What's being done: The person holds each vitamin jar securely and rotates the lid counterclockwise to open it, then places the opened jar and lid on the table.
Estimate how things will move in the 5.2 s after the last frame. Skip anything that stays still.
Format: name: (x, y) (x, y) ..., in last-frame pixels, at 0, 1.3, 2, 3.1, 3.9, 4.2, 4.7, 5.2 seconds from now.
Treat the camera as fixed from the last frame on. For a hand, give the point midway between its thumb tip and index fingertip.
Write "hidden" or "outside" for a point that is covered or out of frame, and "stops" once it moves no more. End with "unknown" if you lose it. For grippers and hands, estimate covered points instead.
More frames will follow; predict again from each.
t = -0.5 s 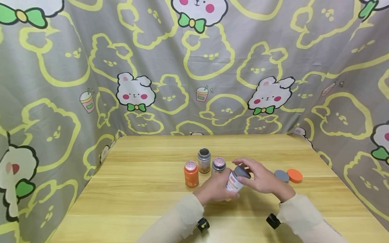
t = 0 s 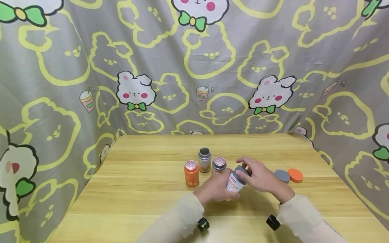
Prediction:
grey jar lid: (242, 173) (242, 172) (243, 173) (242, 172) (242, 171) (243, 170) (244, 164) (247, 163)
right hand: (236, 169) (236, 170) (237, 170) (236, 168) (237, 169) (238, 168) (239, 163) (242, 163)

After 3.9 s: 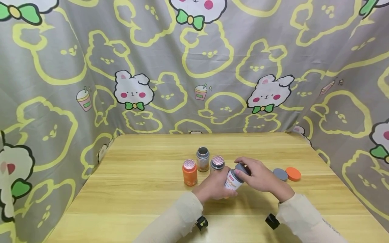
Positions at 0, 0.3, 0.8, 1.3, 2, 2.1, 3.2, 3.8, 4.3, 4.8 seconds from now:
grey jar lid: (241, 171) (242, 169) (243, 163) (246, 162) (256, 163) (258, 163) (282, 164) (293, 166) (297, 167) (302, 168)
left hand: (236, 186) (235, 186) (235, 185) (236, 185) (239, 184) (239, 184) (241, 181) stops
right hand: (235, 168) (236, 167) (237, 163) (240, 162) (252, 161) (253, 161) (279, 162) (291, 165) (295, 166) (302, 166)

